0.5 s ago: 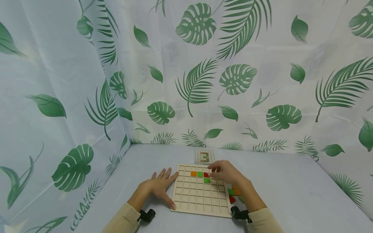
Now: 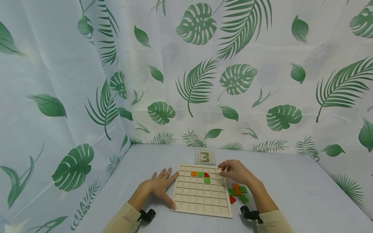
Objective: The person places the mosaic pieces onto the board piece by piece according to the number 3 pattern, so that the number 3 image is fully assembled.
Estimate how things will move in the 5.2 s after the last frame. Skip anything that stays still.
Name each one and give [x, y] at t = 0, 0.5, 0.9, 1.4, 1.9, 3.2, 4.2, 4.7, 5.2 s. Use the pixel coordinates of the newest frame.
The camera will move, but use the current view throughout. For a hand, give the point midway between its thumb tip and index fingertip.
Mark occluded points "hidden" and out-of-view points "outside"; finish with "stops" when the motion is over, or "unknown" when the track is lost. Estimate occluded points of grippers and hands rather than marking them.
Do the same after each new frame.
orange square tile: [235, 186] [235, 186] [235, 186] [235, 186] [235, 186] [227, 173] [218, 171] [214, 174] [211, 177]
right hand: [224, 170] [231, 172] [234, 174] [238, 181] [241, 185] [232, 172] [223, 171] [219, 175] [216, 179]

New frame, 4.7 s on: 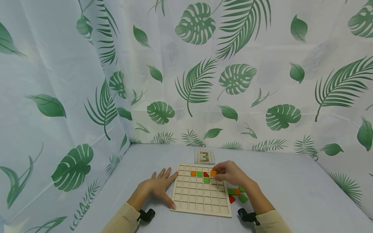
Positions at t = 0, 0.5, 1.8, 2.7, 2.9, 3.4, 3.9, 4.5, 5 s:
orange square tile: [213, 173] [210, 177] [206, 186] stops
right hand: [218, 174] [215, 178] [211, 186] [211, 186] [212, 186] [216, 176] [221, 173] [228, 172] [231, 177]

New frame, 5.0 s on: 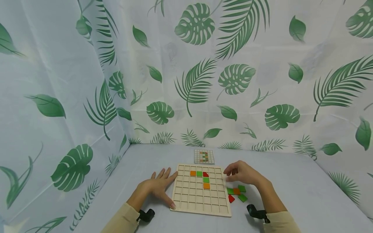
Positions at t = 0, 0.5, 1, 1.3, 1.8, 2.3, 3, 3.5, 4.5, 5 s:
green square tile: [230, 191] [230, 191] [230, 191] [229, 190] [229, 187] [226, 176] [223, 172] [219, 171] [209, 180] [207, 184]
right hand: [230, 177] [234, 185] [236, 190] [235, 189] [235, 187] [230, 175] [229, 172] [224, 172] [214, 180] [212, 184]

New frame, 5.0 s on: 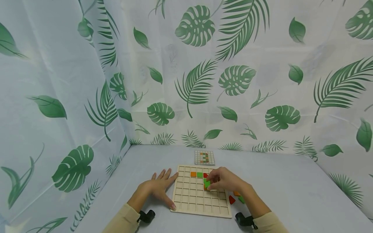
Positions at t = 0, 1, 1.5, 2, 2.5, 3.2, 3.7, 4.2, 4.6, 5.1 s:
right hand: [213, 185] [208, 186] [206, 187] [206, 187] [205, 187] [206, 185] [212, 170] [219, 167] [224, 167] [230, 165]

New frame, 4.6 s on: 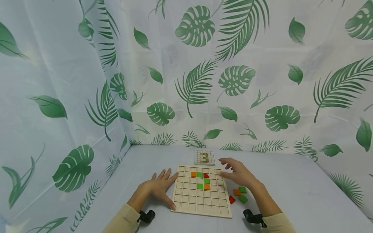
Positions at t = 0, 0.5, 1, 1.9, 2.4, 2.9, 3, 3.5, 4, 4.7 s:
green square tile: [242, 190] [242, 190] [242, 190] [242, 190] [242, 190] [242, 189] [242, 189] [242, 188] [241, 182] [237, 171]
right hand: [224, 167] [230, 165] [234, 170] [241, 179] [244, 184] [247, 189] [247, 189] [247, 189] [245, 183] [240, 172]

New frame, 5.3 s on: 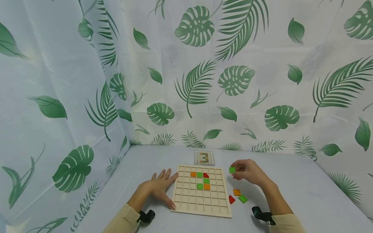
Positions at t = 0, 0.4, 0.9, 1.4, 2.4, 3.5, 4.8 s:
green square tile: [232, 170] [226, 171] [218, 173] [213, 177] [208, 187] [207, 192] [207, 193]
right hand: [236, 171] [231, 173] [223, 175] [218, 178] [215, 189] [213, 194] [212, 194]

